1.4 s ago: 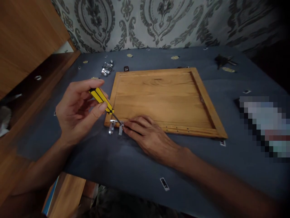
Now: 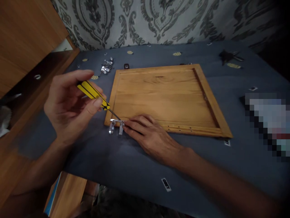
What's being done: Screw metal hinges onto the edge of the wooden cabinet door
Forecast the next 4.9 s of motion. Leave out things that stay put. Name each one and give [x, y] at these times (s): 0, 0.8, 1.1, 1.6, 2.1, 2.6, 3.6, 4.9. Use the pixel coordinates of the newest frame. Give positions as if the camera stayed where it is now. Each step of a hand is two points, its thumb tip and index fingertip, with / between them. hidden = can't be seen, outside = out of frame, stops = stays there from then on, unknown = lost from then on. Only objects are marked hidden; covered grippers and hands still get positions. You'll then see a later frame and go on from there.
yellow and black screwdriver: [99, 101] [107, 105] [108, 105] [108, 105] [103, 103] [105, 104] [107, 106] [109, 106]
left hand: [105, 102]/[93, 77] [112, 107]/[103, 81] [113, 107]/[106, 82] [114, 112]/[107, 82] [107, 105]/[96, 79] [113, 111]/[100, 81] [112, 110]/[105, 83] [113, 109]/[108, 84]

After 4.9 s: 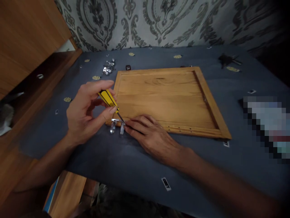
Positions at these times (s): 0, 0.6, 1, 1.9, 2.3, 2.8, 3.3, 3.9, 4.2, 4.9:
yellow and black screwdriver: [112, 105] [110, 105] [110, 105] [110, 106] [111, 106] [107, 104] [110, 105] [109, 107] [111, 105] [101, 99]
left hand: [116, 108]/[113, 84] [113, 107]/[109, 82] [114, 108]/[108, 82] [115, 110]/[109, 88] [115, 112]/[111, 87] [110, 106]/[104, 82] [115, 112]/[107, 85] [115, 111]/[111, 84] [112, 111]/[115, 84] [100, 99]/[93, 79]

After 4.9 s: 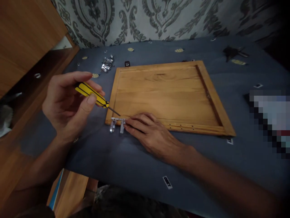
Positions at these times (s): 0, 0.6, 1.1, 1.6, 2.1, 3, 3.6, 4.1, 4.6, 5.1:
yellow and black screwdriver: [98, 99] [103, 103] [103, 104] [103, 106] [101, 104] [102, 105] [103, 106] [106, 106] [106, 105] [104, 105]
left hand: [97, 98]/[87, 77] [103, 101]/[94, 80] [107, 103]/[99, 83] [106, 105]/[101, 81] [103, 102]/[93, 80] [105, 103]/[97, 81] [106, 104]/[101, 81] [111, 108]/[104, 80] [109, 107]/[102, 80] [108, 106]/[99, 82]

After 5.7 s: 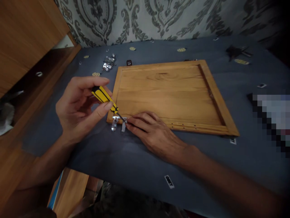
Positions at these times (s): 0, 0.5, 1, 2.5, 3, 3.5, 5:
yellow and black screwdriver: [109, 103] [110, 103] [96, 94] [109, 103] [110, 105] [101, 98] [110, 102]
left hand: [113, 105]/[108, 79] [117, 112]/[108, 82] [103, 96]/[89, 66] [113, 106]/[114, 77] [117, 107]/[114, 79] [107, 102]/[100, 73] [112, 104]/[108, 76]

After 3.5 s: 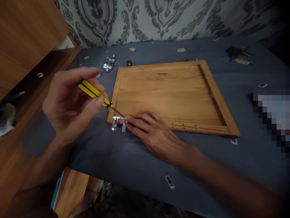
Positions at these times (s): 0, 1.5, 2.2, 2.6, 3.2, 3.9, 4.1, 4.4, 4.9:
yellow and black screwdriver: [101, 98] [111, 102] [110, 102] [112, 104] [111, 103] [109, 103] [110, 103] stops
left hand: [108, 102]/[100, 74] [112, 104]/[108, 76] [113, 104]/[110, 78] [117, 109]/[116, 82] [112, 107]/[104, 78] [114, 108]/[102, 80] [114, 107]/[103, 80] [115, 106]/[105, 80] [114, 107]/[110, 82]

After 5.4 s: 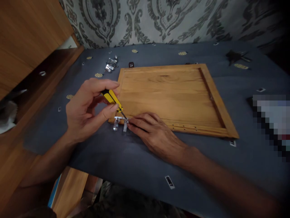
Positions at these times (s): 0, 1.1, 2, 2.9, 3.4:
left hand: [120, 110]/[121, 83] [117, 108]/[107, 79] [125, 116]/[119, 87] [117, 103]/[114, 79] [120, 107]/[118, 84]

